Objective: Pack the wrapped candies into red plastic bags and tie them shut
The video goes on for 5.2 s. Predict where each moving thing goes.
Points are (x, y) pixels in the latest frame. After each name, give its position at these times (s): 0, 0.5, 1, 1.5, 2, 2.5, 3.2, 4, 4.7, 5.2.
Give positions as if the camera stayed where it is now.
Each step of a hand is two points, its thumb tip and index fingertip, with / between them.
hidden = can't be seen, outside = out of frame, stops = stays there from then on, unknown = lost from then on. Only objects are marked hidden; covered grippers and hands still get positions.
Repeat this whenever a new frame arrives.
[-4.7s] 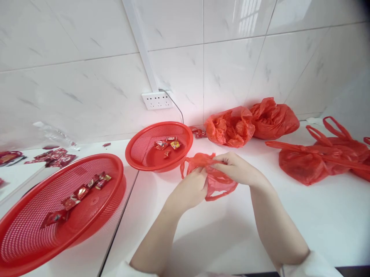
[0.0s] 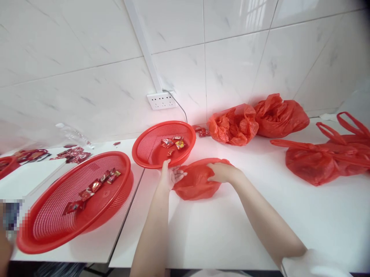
red plastic bag: (200, 180) (213, 182) stops
red plastic colander basket: (164, 144) (171, 135) (195, 133) (168, 132) (155, 134) (188, 132) (162, 131) (190, 130) (161, 126) (167, 126)
red and gold wrapped candies: (180, 144) (188, 145) (214, 149) (203, 154) (214, 183) stops
red and white wrapped candies: (168, 142) (179, 133) (184, 141) (190, 151) (183, 148) (200, 155) (215, 163) (214, 168) (213, 173) (213, 173)
red wrapped candies: hidden hidden hidden hidden (177, 157) (190, 161) (183, 156) (192, 166) (217, 165) (216, 157)
left hand: (170, 160)/(181, 164) (181, 170)/(182, 165) (194, 177)/(195, 173) (184, 170)/(187, 165) (180, 169)/(182, 168) (191, 174)/(194, 168) (180, 171)/(182, 172) (194, 176)/(194, 167) (179, 170)/(180, 163) (181, 171)/(183, 169)
right hand: (211, 180)/(208, 172) (197, 163)/(195, 157) (196, 163)/(199, 150) (201, 161)/(199, 142) (207, 171)/(207, 166) (204, 155)/(203, 154) (207, 151)/(217, 160) (193, 167)/(191, 164) (214, 171)/(216, 171) (208, 157)/(213, 164)

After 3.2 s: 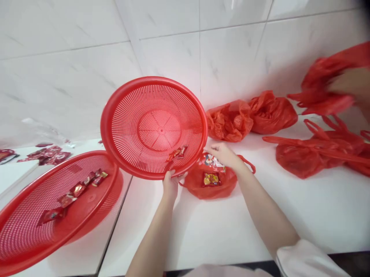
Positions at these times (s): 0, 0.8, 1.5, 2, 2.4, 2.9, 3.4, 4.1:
red plastic colander basket: (154, 128) (185, 127) (153, 122) (160, 122) (156, 123) (169, 125) (184, 119) (237, 95)
red plastic colander basket: (57, 210) (57, 210) (57, 210) (57, 210) (57, 210) (57, 210) (57, 210) (100, 165)
red and white wrapped candies: (212, 161) (212, 166) (211, 171) stops
red wrapped candies: (177, 154) (187, 164) (213, 162) (213, 154) (213, 151) (211, 167) stops
left hand: (175, 170)/(176, 171) (190, 175)/(189, 165) (174, 169)/(174, 161) (176, 170)/(177, 168) (174, 168)/(177, 165) (176, 170)/(180, 167) (162, 167)/(159, 156) (132, 172)/(120, 175)
right hand: (203, 149)/(213, 157) (188, 166)/(186, 162) (211, 169)/(212, 168) (205, 155)/(210, 161) (207, 155)/(205, 156) (212, 157)/(208, 143) (217, 148)/(219, 140) (253, 134)/(262, 124)

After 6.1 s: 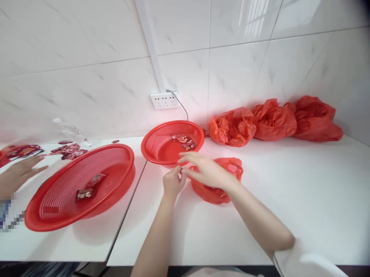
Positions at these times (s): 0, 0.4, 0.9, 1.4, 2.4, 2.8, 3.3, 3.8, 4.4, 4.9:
red plastic bag: (216, 183) (217, 179) (214, 160) (206, 172) (203, 172) (209, 176) (212, 177) (207, 173) (213, 168) (217, 181)
left hand: (187, 171)/(185, 175) (195, 169)/(193, 173) (172, 143)/(166, 125) (205, 150)/(204, 158) (205, 150)/(209, 157) (202, 157)/(210, 151) (204, 153)/(216, 154) (189, 146)/(193, 153) (183, 150)/(184, 162) (196, 155)/(187, 165)
right hand: (186, 172)/(178, 164) (239, 160)/(238, 161) (254, 127)/(255, 116) (208, 159)/(196, 151) (219, 165)/(214, 168) (211, 147)/(201, 139) (215, 141)/(212, 148) (232, 127)/(231, 149) (253, 126)/(254, 143) (214, 177)/(206, 165)

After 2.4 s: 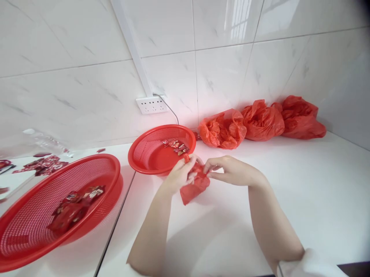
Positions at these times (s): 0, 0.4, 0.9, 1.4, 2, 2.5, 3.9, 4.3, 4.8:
red plastic bag: (195, 183) (200, 189) (203, 190) (197, 185) (205, 177) (210, 192) (334, 161) stops
red bag stuffed with plastic bags: (223, 129) (223, 129) (223, 129) (223, 129) (223, 129) (223, 129) (223, 129) (223, 145) (228, 145)
left hand: (196, 159)/(201, 165) (192, 167)/(200, 160) (192, 164)/(206, 163) (178, 156)/(183, 162) (172, 160)/(175, 172) (187, 164)/(177, 176) (193, 169)/(195, 171) (196, 170)/(197, 172) (198, 171)/(199, 173)
right hand: (211, 174)/(206, 177) (201, 156)/(190, 148) (205, 149)/(203, 157) (221, 133)/(222, 156) (243, 130)/(246, 148) (207, 185)/(199, 173) (232, 137)/(228, 128) (228, 146)/(222, 142) (222, 152)/(212, 145)

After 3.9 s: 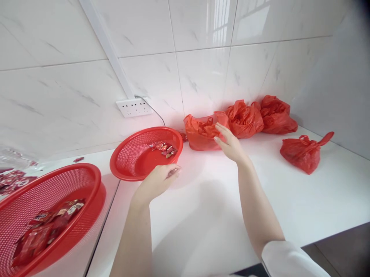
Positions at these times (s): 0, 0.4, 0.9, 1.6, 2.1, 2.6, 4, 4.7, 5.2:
red bag stuffed with plastic bags: (205, 132) (208, 146) (211, 146) (223, 150) (226, 141) stops
red plastic bag: hidden hidden hidden hidden (185, 170) (175, 160) (178, 156) (183, 172) (188, 180)
left hand: (179, 173)/(182, 174) (183, 173)/(184, 175) (184, 174)/(186, 176) (186, 173)/(187, 173) (185, 160)/(187, 151) (175, 156)/(173, 154) (177, 159)/(173, 154) (156, 165)/(153, 166) unknown
right hand: (216, 138)/(212, 129) (214, 147)/(208, 143) (207, 152)/(198, 147) (231, 133)/(229, 129) (210, 168)/(202, 160) (202, 150)/(198, 141) (186, 186)/(178, 171) unknown

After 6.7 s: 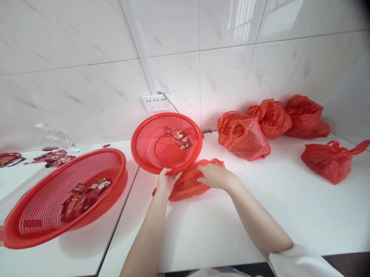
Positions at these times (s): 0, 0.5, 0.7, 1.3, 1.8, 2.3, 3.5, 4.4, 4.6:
red plastic colander basket: (167, 143) (165, 127) (172, 127) (186, 125) (167, 127) (152, 128) (186, 131) (145, 127) (145, 128)
red plastic bag: (191, 183) (193, 182) (193, 182) (193, 182) (193, 182) (190, 177) (189, 172) stops
dark red wrapped candies: (182, 139) (190, 140) (189, 152) (194, 164) (200, 163) (190, 172) stops
red wrapped candy packets: hidden hidden (177, 159) (181, 162) (176, 160) (171, 159) (186, 167) (210, 187) (217, 195)
left hand: (173, 170)/(172, 165) (174, 169)/(177, 166) (178, 171)/(180, 167) (181, 172)/(180, 162) (172, 168)/(169, 162) (166, 168)/(165, 165) (182, 171)/(183, 160) (166, 166)/(165, 157) (165, 166)/(166, 160)
right hand: (200, 178)/(199, 175) (195, 156)/(198, 136) (192, 165)/(194, 141) (193, 173)/(186, 163) (199, 166)/(195, 168) (203, 165)/(193, 165) (195, 179)/(183, 170) (199, 187)/(192, 179) (203, 199)/(209, 195)

